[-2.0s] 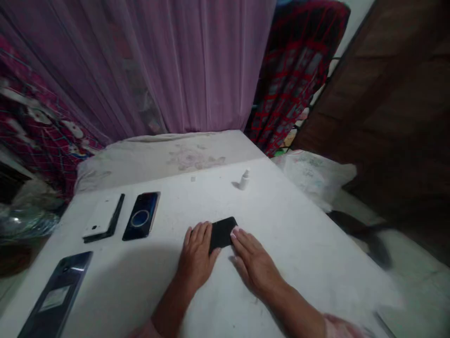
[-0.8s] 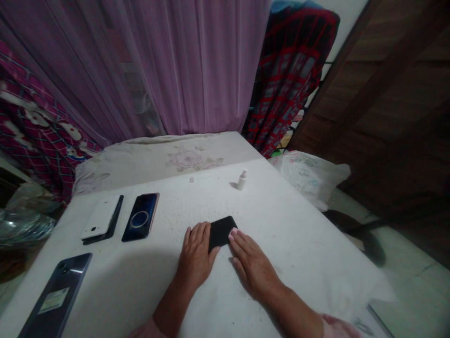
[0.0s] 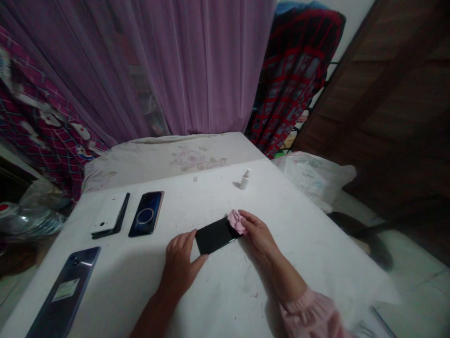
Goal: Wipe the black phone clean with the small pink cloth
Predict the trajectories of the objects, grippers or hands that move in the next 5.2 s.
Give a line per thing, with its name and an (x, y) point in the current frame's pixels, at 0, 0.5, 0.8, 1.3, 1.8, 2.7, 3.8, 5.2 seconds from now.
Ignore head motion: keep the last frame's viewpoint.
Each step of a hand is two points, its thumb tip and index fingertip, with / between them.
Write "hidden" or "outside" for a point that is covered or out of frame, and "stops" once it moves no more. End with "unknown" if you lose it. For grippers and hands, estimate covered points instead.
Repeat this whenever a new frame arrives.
small pink cloth: (236, 222) (230, 215) (217, 221) (234, 217) (208, 231) (204, 234) (210, 246) (231, 218)
left hand: (201, 250)/(197, 231) (203, 248)/(200, 227) (205, 250)/(197, 221) (204, 249)/(196, 219) (204, 249)/(195, 219) (206, 250)/(194, 217) (208, 249)/(194, 218) (198, 233)/(197, 215)
right hand: (239, 216)/(236, 211) (232, 218)/(227, 213) (218, 222)/(212, 220) (235, 219)/(228, 217) (211, 232)/(204, 230) (205, 238)/(200, 238) (213, 251)/(207, 252) (236, 221)/(229, 221)

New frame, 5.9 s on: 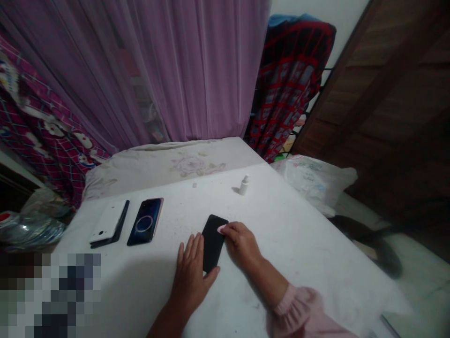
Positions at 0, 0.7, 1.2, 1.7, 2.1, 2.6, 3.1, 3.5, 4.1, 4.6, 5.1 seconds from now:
small pink cloth: (221, 229) (230, 218) (223, 221) (231, 228) (219, 219) (220, 224) (230, 219) (213, 244) (211, 250) (210, 244) (209, 235)
left hand: (211, 263)/(204, 235) (201, 265)/(204, 235) (202, 261)/(197, 238) (203, 261)/(199, 237) (202, 261)/(192, 236) (198, 260)/(194, 236) (200, 259)/(195, 236) stops
right hand: (226, 232)/(217, 230) (234, 218)/(229, 217) (225, 222)/(220, 222) (233, 229)/(227, 229) (221, 219)/(217, 219) (222, 224)/(217, 225) (231, 221)/(225, 221) (218, 249)/(207, 247) (218, 255)/(207, 253) (215, 251)/(203, 250) (214, 239)/(203, 238)

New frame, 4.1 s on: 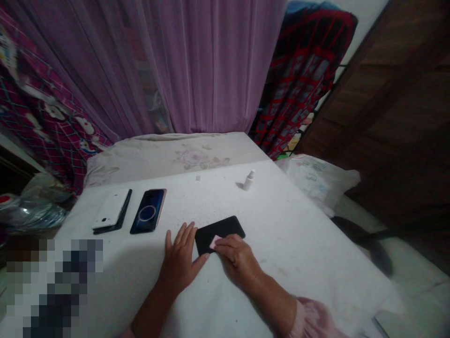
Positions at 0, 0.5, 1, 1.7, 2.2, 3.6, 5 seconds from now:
small pink cloth: (214, 243) (213, 237) (212, 228) (223, 237) (241, 233) (236, 232) (233, 252)
left hand: (204, 251)/(199, 228) (205, 251)/(198, 228) (205, 251)/(199, 227) (203, 252)/(199, 228) (203, 252)/(199, 228) (202, 244)/(198, 225) (234, 246)/(226, 246)
right hand: (221, 248)/(210, 246) (218, 244)/(206, 242) (216, 233)/(206, 230) (229, 241)/(218, 243) (246, 237)/(237, 237) (236, 226)/(234, 222) (239, 235)/(236, 218)

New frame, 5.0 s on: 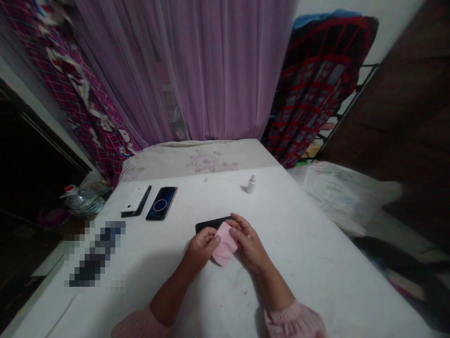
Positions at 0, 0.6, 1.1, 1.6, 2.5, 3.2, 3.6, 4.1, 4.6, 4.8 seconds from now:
small pink cloth: (224, 244) (226, 240) (226, 234) (228, 242) (224, 239) (222, 242) (218, 241) (230, 228) (235, 221) (237, 231)
left hand: (224, 237)/(219, 239) (216, 240)/(217, 243) (221, 228)/(219, 230) (224, 245)/(223, 237) (222, 238)/(220, 235) (218, 235)/(222, 235) (217, 238)/(216, 238) (216, 238)/(214, 231) (218, 238)/(222, 224) (218, 240)/(221, 224)
right hand: (231, 229)/(232, 215) (226, 235)/(224, 238) (226, 237)/(228, 220) (227, 234)/(229, 247) (224, 239)/(225, 227) (226, 242)/(225, 245) (227, 244)/(219, 244) (236, 232)/(227, 225) (240, 225)/(231, 221) (242, 235)/(233, 230)

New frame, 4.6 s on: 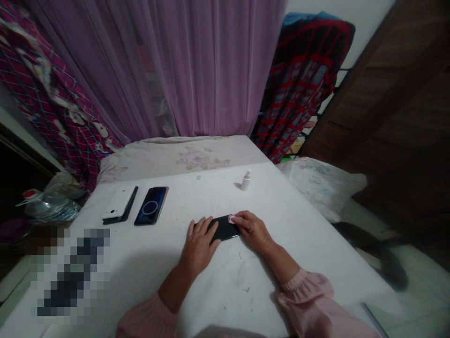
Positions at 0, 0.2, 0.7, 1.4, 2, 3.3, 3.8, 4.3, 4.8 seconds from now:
small pink cloth: (232, 220) (235, 230) (236, 232) (237, 232) (237, 233) (232, 217) (225, 219) (218, 220) (228, 234)
left hand: (216, 238)/(218, 223) (216, 240)/(218, 224) (217, 240)/(218, 224) (217, 239)/(218, 224) (217, 240)/(219, 224) (202, 244)/(199, 224) stops
right hand: (237, 223)/(228, 220) (241, 234)/(232, 229) (240, 233)/(232, 232) (240, 233)/(232, 232) (241, 235)/(233, 232) (237, 218)/(230, 217) (230, 220)/(224, 220) (222, 221)/(216, 221) (233, 238)/(225, 236)

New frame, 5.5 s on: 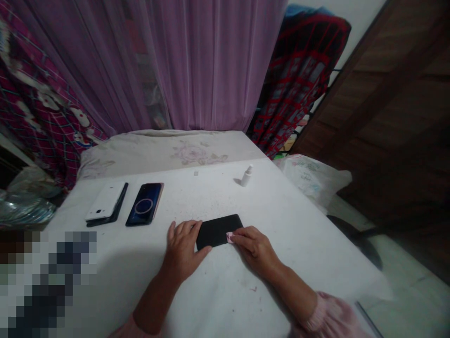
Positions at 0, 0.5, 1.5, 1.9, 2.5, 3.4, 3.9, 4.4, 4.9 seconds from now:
small pink cloth: (230, 238) (221, 224) (214, 223) (212, 217) (205, 236) (222, 240) (240, 233) stops
left hand: (206, 243)/(203, 223) (206, 243)/(203, 223) (206, 244)/(205, 223) (201, 247)/(198, 224) (201, 252)/(200, 225) (199, 249)/(199, 225) (198, 248)/(198, 224) (211, 243)/(214, 224) (210, 242)/(212, 224)
right hand: (235, 240)/(227, 238) (226, 226)/(218, 226) (218, 224)/(212, 224) (216, 218)/(210, 217) (209, 235)/(202, 237) (226, 243)/(219, 243) (243, 236)/(236, 235) (244, 234)/(235, 232) (247, 239)/(237, 234)

